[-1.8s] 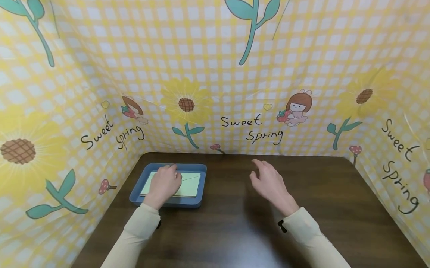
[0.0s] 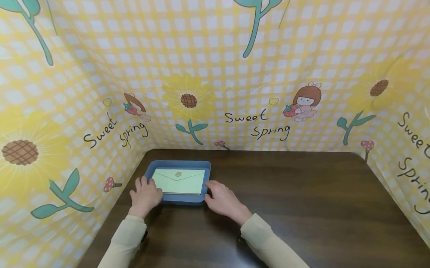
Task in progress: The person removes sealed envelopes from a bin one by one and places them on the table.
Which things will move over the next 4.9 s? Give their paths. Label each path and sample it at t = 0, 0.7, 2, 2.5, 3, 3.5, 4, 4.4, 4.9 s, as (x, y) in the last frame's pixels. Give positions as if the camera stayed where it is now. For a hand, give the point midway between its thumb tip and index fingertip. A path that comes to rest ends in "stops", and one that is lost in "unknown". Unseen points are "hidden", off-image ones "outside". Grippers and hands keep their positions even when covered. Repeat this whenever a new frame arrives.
right hand: (198, 187) (193, 188) (191, 192) (190, 189) (190, 186) (190, 186) (190, 184) (191, 182) (197, 178)

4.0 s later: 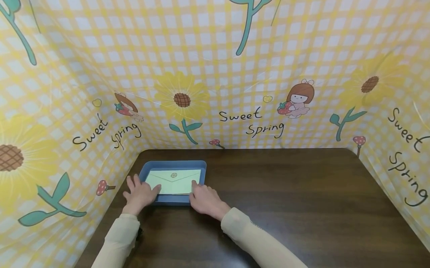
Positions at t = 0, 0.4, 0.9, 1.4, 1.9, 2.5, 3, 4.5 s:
light green envelope: (171, 182) (172, 180) (176, 179) (177, 178) (181, 177) (185, 178) (190, 177) (204, 178)
left hand: (147, 185) (147, 187) (144, 185) (143, 184) (146, 183) (149, 183) (154, 182) (159, 184)
right hand: (186, 185) (187, 183) (192, 178) (195, 178) (201, 177) (206, 177) (209, 179) (225, 181)

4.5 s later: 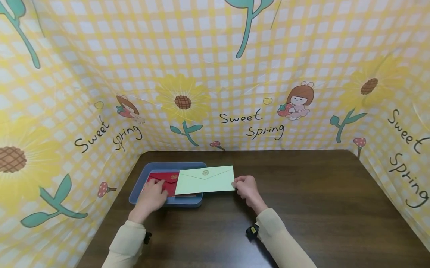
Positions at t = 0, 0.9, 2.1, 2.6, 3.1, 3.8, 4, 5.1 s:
light green envelope: (205, 180) (212, 179) (217, 178) (216, 178) (219, 176) (225, 175) (226, 175) (236, 170)
left hand: (160, 186) (132, 187) stops
right hand: (225, 182) (232, 182) (236, 179) (236, 180) (239, 178) (244, 177) (245, 177) (255, 174)

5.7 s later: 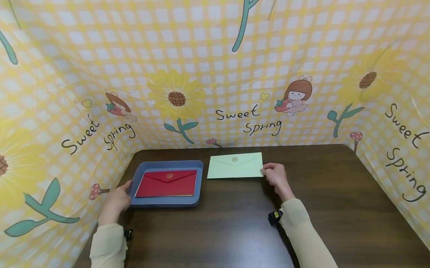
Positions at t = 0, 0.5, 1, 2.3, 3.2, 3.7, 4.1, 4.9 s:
right hand: (253, 169) (251, 165) (249, 163) (251, 163) (245, 171) stops

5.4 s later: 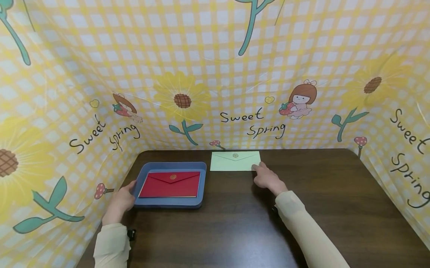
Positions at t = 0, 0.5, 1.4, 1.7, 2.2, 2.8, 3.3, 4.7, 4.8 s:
right hand: (248, 170) (243, 172) (233, 185) (228, 186) (220, 185) (205, 186) (195, 188) (189, 192) (189, 193)

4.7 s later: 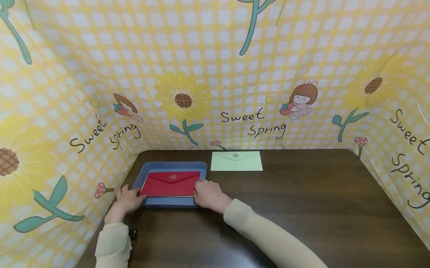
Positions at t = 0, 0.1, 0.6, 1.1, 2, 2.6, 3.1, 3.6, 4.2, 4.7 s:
right hand: (189, 192) (189, 193) (188, 193) (186, 194) (186, 195) (186, 193) (185, 192) (186, 190) (189, 181) (193, 178)

